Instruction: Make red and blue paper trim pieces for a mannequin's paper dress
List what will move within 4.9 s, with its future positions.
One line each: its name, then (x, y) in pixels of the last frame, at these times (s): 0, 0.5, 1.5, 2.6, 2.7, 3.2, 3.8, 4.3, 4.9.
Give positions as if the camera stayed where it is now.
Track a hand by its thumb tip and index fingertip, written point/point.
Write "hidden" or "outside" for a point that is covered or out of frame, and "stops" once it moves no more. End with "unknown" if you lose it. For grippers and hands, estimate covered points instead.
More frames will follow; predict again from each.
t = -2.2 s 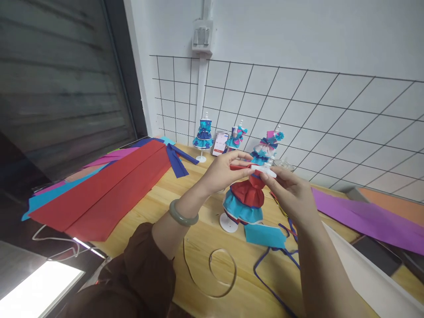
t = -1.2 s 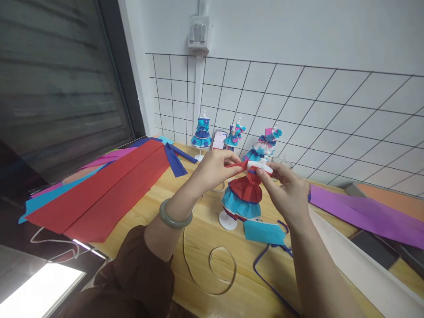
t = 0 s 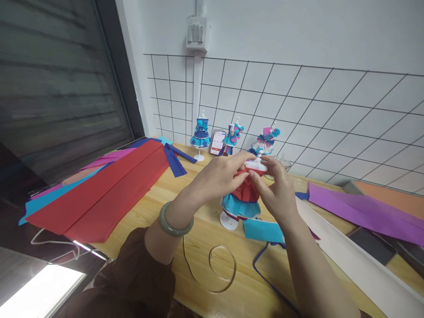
left hand: (246, 172)/(259, 160) (246, 173)/(259, 158) (261, 178)/(270, 148) (248, 175)/(264, 149) (248, 175)/(264, 151) (245, 178)/(247, 176) (250, 176)/(246, 180) (255, 171)/(247, 157) (248, 175)/(251, 162)
right hand: (251, 174)/(258, 158) (250, 175)/(259, 155) (253, 175)/(259, 158) (255, 173)/(257, 157) (256, 172)/(259, 156) (260, 170)/(263, 155) (263, 169)/(266, 156) (257, 172)/(261, 156) (253, 175)/(258, 156)

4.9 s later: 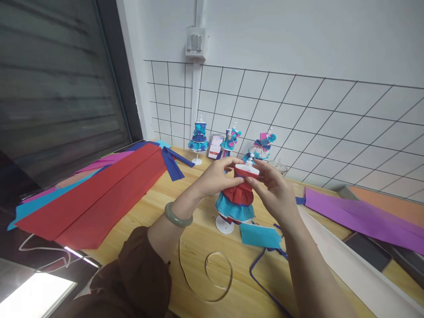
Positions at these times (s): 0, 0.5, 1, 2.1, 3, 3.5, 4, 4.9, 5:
mannequin with red and turquoise skirt: (237, 196) (237, 196) (237, 195) (239, 198) (239, 200) (237, 198) (215, 182) (236, 193) (236, 193)
left hand: (245, 180)/(248, 166) (247, 176)/(245, 167) (245, 177)/(245, 167) (251, 182)/(248, 172) (251, 185)/(249, 171) (248, 180)/(244, 169) (245, 176)/(246, 169) (249, 180)/(250, 163) (250, 181)/(251, 165)
right hand: (249, 180)/(254, 161) (248, 181)/(253, 162) (255, 179)/(257, 169) (257, 181)/(256, 180) (258, 180)/(261, 163) (269, 174)/(272, 162) (244, 182)/(256, 161) (257, 173)/(263, 161) (258, 171)/(263, 161)

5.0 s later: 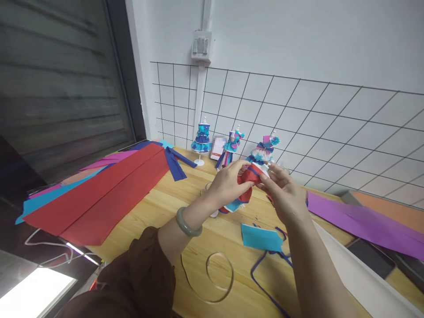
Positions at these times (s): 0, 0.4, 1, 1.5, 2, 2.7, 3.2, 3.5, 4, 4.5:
red paper strip with blue stripe: (252, 174) (259, 177) (260, 177) (260, 177) (252, 181) (249, 182) (249, 185) (251, 186) (249, 186) (254, 186)
mannequin with red and turquoise skirt: (238, 194) (244, 196) (246, 198) (244, 198) (238, 195) (234, 196) (232, 197) (231, 197) (230, 199) (237, 201)
left hand: (253, 183)/(254, 167) (249, 186)/(257, 179) (255, 185)/(254, 187) (253, 185)/(253, 191) (254, 172)/(254, 165) (255, 177)/(251, 168) (252, 175)/(247, 168) (250, 178)/(250, 170) (254, 182)/(254, 172) (258, 181)/(254, 171)
right hand: (262, 173)/(266, 164) (267, 173)/(270, 166) (267, 173)/(270, 166) (267, 173)/(271, 165) (261, 173)/(263, 165) (258, 176)/(257, 163) (255, 179)/(250, 167) (255, 180)/(252, 168) (257, 181)/(251, 175) (263, 179)/(258, 168)

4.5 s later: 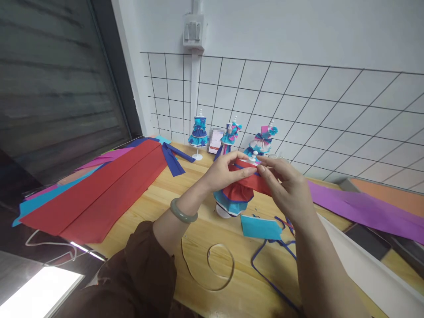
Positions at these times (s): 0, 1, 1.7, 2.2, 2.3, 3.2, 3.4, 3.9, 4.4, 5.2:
red paper strip with blue stripe: (252, 178) (249, 176) (248, 176) (249, 177) (250, 177) (260, 198) (263, 200) (262, 197) (265, 193) (267, 184)
left hand: (256, 172)/(252, 162) (245, 166)/(244, 158) (235, 166)/(242, 157) (235, 168)/(240, 151) (235, 167)/(240, 150) (244, 178)/(252, 160) (251, 180)/(258, 158) (250, 169)/(244, 174) (250, 183)/(252, 177) (261, 173)/(261, 155)
right hand: (261, 169)/(256, 159) (263, 171)/(259, 164) (265, 172)/(261, 164) (266, 173)/(262, 163) (265, 173)/(263, 163) (260, 192)/(258, 199) (259, 191)/(259, 202) (261, 189)/(259, 196) (266, 186)/(262, 190) (273, 184)/(270, 183)

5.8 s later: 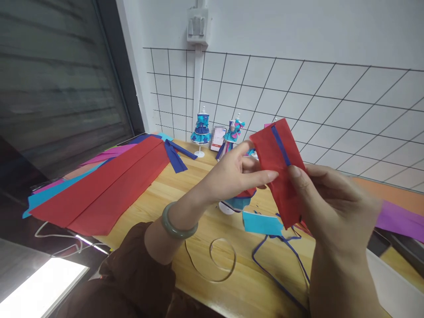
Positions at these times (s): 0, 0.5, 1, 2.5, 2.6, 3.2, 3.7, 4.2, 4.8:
red paper strip with blue stripe: (282, 170) (291, 171) (288, 160) (256, 310) (250, 303) (229, 260) (231, 258) (224, 254) (227, 244)
curled thin white tape strip: (211, 255) (211, 255) (211, 255) (171, 178) (157, 173) (163, 182) stops
left hand: (283, 176)/(278, 147) (293, 186)/(289, 152) (291, 184)/(287, 149) (166, 183)/(172, 185) (167, 180)/(172, 182) (223, 224)/(221, 229) (220, 240)/(224, 223) (218, 226)/(217, 225) (216, 219)/(213, 217)
right hand: (290, 175)/(290, 169) (297, 175)/(298, 178) (301, 160)/(295, 162) (260, 298)/(255, 300) (254, 290)/(250, 296) (228, 243)/(226, 251) (230, 243)/(227, 250) (225, 249)/(222, 250) (246, 254)/(246, 262)

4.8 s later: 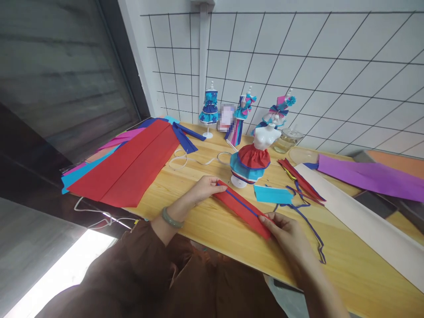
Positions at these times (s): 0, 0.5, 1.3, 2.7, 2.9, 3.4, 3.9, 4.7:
red paper strip with blue stripe: (242, 209) (242, 220) (239, 222) (239, 214) (239, 214) (238, 214) (237, 217) (238, 208)
left hand: (231, 189)/(227, 188) (233, 197)/(231, 196) (230, 196)/(229, 195) (228, 190)/(227, 189) (228, 190)/(226, 189) (228, 189)/(225, 188) (230, 190)/(226, 189) (221, 186)/(217, 187)
right hand: (260, 216)/(259, 223) (244, 214)/(243, 215) (250, 241)/(258, 255) (255, 236)/(249, 221) (255, 238)/(250, 225) (255, 242)/(252, 237) (243, 227)/(242, 230) (257, 216)/(262, 228)

